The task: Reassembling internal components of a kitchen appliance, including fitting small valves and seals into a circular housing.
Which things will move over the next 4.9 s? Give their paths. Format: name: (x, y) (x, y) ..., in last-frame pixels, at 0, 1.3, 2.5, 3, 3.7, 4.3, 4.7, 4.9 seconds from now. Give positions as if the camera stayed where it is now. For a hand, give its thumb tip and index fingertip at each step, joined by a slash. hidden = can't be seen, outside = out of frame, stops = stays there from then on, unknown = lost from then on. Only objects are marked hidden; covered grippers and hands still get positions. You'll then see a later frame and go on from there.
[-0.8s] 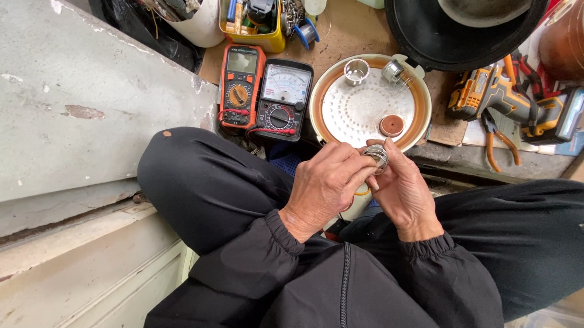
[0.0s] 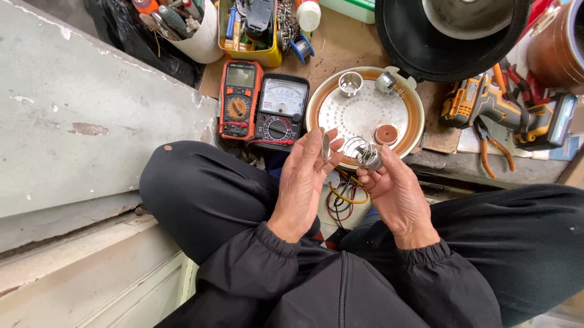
round metal end plate: (326, 148) (367, 158) (370, 160) (371, 161) (371, 161) (364, 156) stops
left hand: (316, 132)/(324, 130) (385, 178)/(366, 140) (381, 177)/(364, 142) (381, 178)/(363, 144) (383, 179)/(364, 147) (375, 172)/(357, 145) (374, 177)/(359, 144) (370, 179)/(362, 145)
right hand: (385, 149)/(372, 145) (390, 157)/(380, 144) (388, 162)/(377, 153) (387, 163)/(376, 154) (387, 162)/(374, 156) (390, 157)/(374, 149) (378, 164)/(368, 150) (377, 164)/(372, 152)

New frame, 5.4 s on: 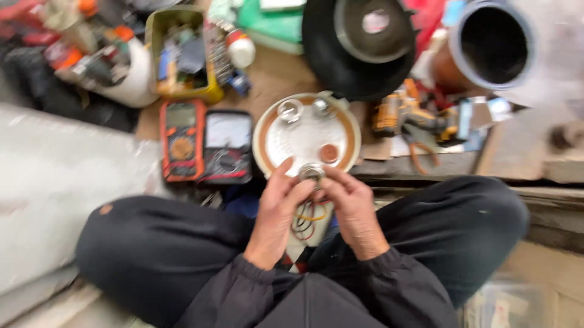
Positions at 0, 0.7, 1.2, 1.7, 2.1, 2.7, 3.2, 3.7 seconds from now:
cylindrical metal housing with spring: (311, 175) (333, 158) (315, 150) (290, 163) (247, 177) (249, 172) (248, 166) (254, 154)
orange-handled needle-nose pliers: (415, 149) (410, 161) (406, 169) (378, 196) (324, 216) (312, 197) (305, 198) (311, 200)
left hand: (310, 184)/(297, 163) (342, 162)/(337, 152) (325, 157)/(318, 143) (300, 183)/(284, 146) (248, 185)/(253, 164) (257, 178)/(256, 187) (254, 172)/(258, 171) (264, 175)/(251, 152)
right hand: (321, 183)/(320, 168) (404, 157)/(408, 150) (403, 166)/(411, 172) (376, 200)/(352, 198) (325, 220)/(310, 232) (316, 206)/(309, 210) (312, 201)/(303, 211) (317, 213)/(300, 212)

